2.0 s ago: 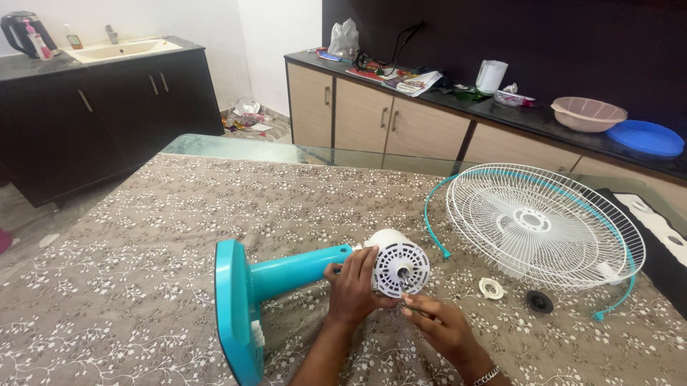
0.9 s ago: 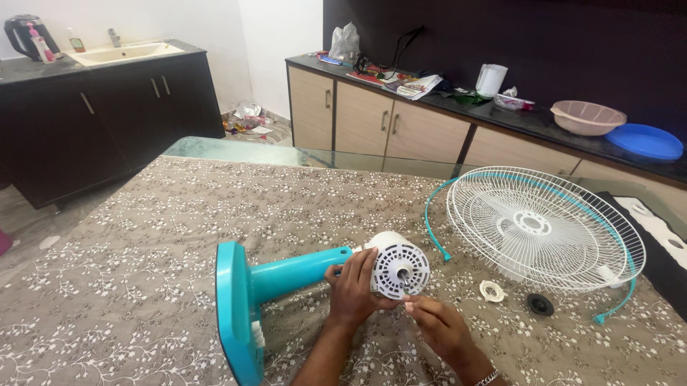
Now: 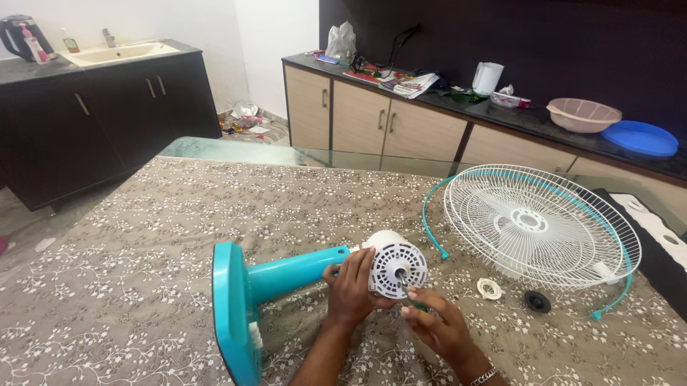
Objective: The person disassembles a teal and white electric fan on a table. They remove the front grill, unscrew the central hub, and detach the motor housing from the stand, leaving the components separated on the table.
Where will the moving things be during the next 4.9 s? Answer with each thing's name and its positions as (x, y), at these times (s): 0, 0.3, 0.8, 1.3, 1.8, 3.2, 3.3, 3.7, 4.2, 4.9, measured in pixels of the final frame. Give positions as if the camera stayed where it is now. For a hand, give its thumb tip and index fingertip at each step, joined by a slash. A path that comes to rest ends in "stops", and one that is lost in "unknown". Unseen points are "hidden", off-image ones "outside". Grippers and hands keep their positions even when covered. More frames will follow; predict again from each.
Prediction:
green-handled screwdriver: (411, 297) (405, 297) (409, 305) (411, 300) (419, 302) (407, 273) (404, 269) stops
right hand: (407, 320)/(406, 310) (408, 316)/(408, 308) (410, 318)/(406, 311) (412, 314)/(410, 305) (416, 307)/(416, 293) (403, 283)/(404, 270) (404, 282)/(400, 270) (408, 273)/(410, 263) stops

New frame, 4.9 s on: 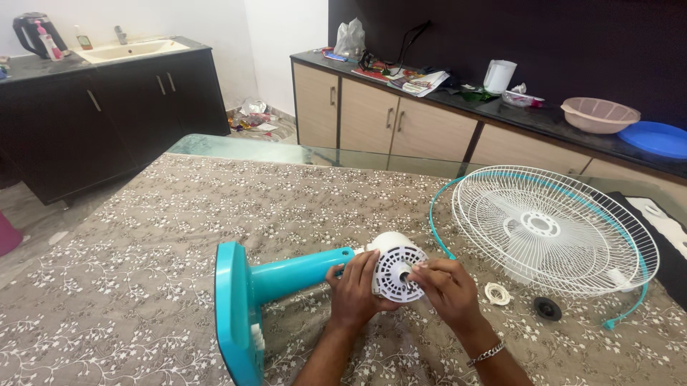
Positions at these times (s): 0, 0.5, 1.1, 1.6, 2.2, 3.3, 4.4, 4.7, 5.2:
right hand: (412, 280)/(417, 269) (411, 281)/(414, 269) (415, 279)/(419, 262) (412, 281)/(412, 270) (409, 280)/(410, 268) (405, 286)/(406, 275) (403, 267)/(409, 260) stops

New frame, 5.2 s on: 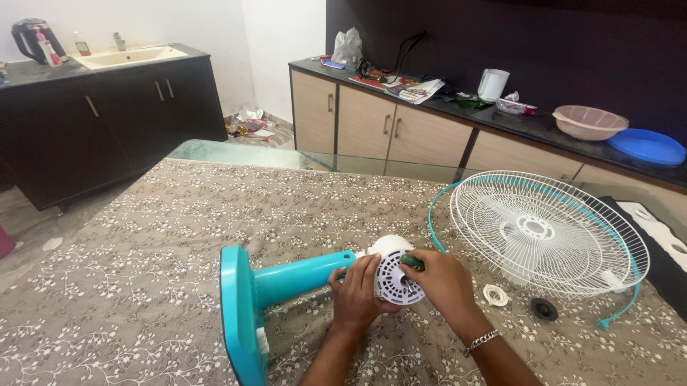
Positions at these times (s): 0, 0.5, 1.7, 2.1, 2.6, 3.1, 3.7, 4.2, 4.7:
green-handled screwdriver: (411, 262) (417, 261) (487, 282) (458, 299) (435, 302) (431, 304) (425, 307) (421, 302) (416, 304)
right hand: (402, 269)/(408, 260) (406, 271)/(409, 264) (479, 282)/(472, 278) (458, 302)/(453, 292) (430, 310)/(437, 299) (423, 311)/(431, 300) (412, 315)/(424, 303) (417, 316)/(424, 299) (415, 320)/(417, 309)

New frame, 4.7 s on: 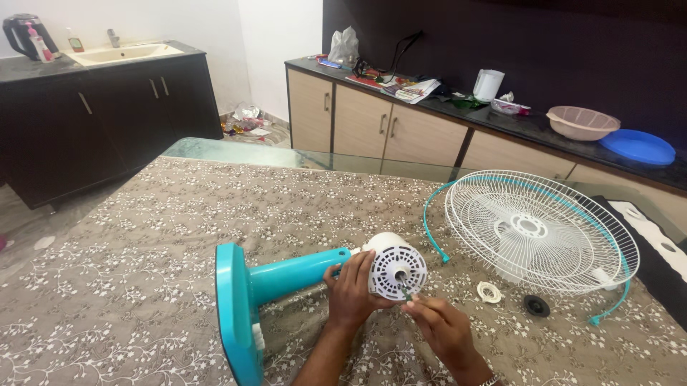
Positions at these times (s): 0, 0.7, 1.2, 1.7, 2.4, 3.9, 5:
right hand: (408, 314)/(410, 303) (403, 325)/(395, 316) (409, 311)/(413, 297) (409, 311)/(411, 298) (415, 311)/(408, 301) (411, 311)/(403, 303) (404, 315)/(401, 306)

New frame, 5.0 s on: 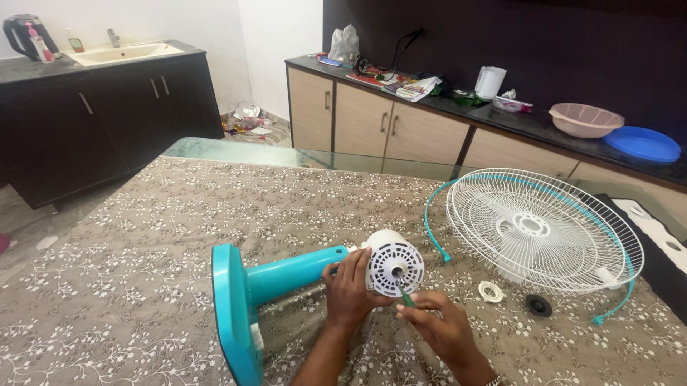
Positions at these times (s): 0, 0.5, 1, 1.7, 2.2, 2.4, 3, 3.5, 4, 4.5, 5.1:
green-handled screwdriver: (406, 297) (399, 294) (402, 300) (425, 310) (425, 323) (410, 337) (427, 314) (428, 277) (416, 273) (432, 271) (445, 266)
round white vented motor cover: (395, 269) (395, 269) (396, 270) (401, 280) (406, 289) (404, 279) (398, 265) (394, 256) (394, 258) (395, 260) (395, 286)
left hand: (397, 301)/(367, 250) (398, 299)/(366, 251) (400, 301)/(367, 252) (393, 310)/(397, 260) (385, 317)/(406, 269) (391, 309)/(397, 249) (392, 297)/(396, 237) (395, 289)/(393, 228) (392, 290)/(392, 228) (394, 291)/(383, 227) (388, 306)/(392, 260)
right hand: (404, 315)/(401, 306) (405, 321)/(397, 307) (410, 318)/(399, 306) (422, 319)/(429, 304) (422, 329)/(431, 325) (421, 347)/(420, 338) (423, 322)/(421, 315) (426, 281)/(426, 273) (411, 276)/(414, 269) (426, 272)/(422, 272) (443, 262)/(438, 248)

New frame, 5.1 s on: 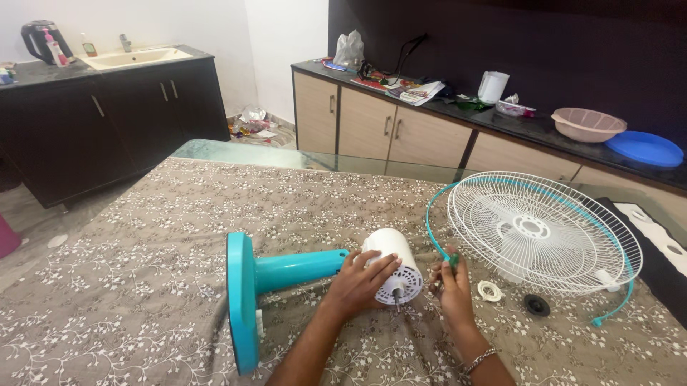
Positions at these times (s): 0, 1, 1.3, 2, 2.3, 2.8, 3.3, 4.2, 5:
green-handled screwdriver: (449, 268) (427, 255) (416, 258) (428, 265) (437, 279) (435, 288) (421, 264) (419, 263) (417, 277)
round white vented motor cover: (399, 286) (399, 290) (398, 291) (399, 298) (401, 301) (402, 298) (398, 289) (389, 279) (390, 283)
left hand: (392, 306)/(397, 260) (400, 294)/(398, 266) (399, 291)/(397, 265) (398, 307)/(402, 270) (395, 307)/(384, 295) (397, 298)/(387, 286) (391, 287)/(388, 279) (380, 275)/(377, 267) (381, 271)/(378, 263)
right hand: (447, 264)/(442, 250) (436, 232)/(432, 232) (414, 238)/(414, 236) (426, 259)/(420, 249) (459, 256)/(447, 260) (421, 284)/(423, 281) (404, 270)/(409, 250) (401, 273)/(408, 265) (404, 274)/(400, 276)

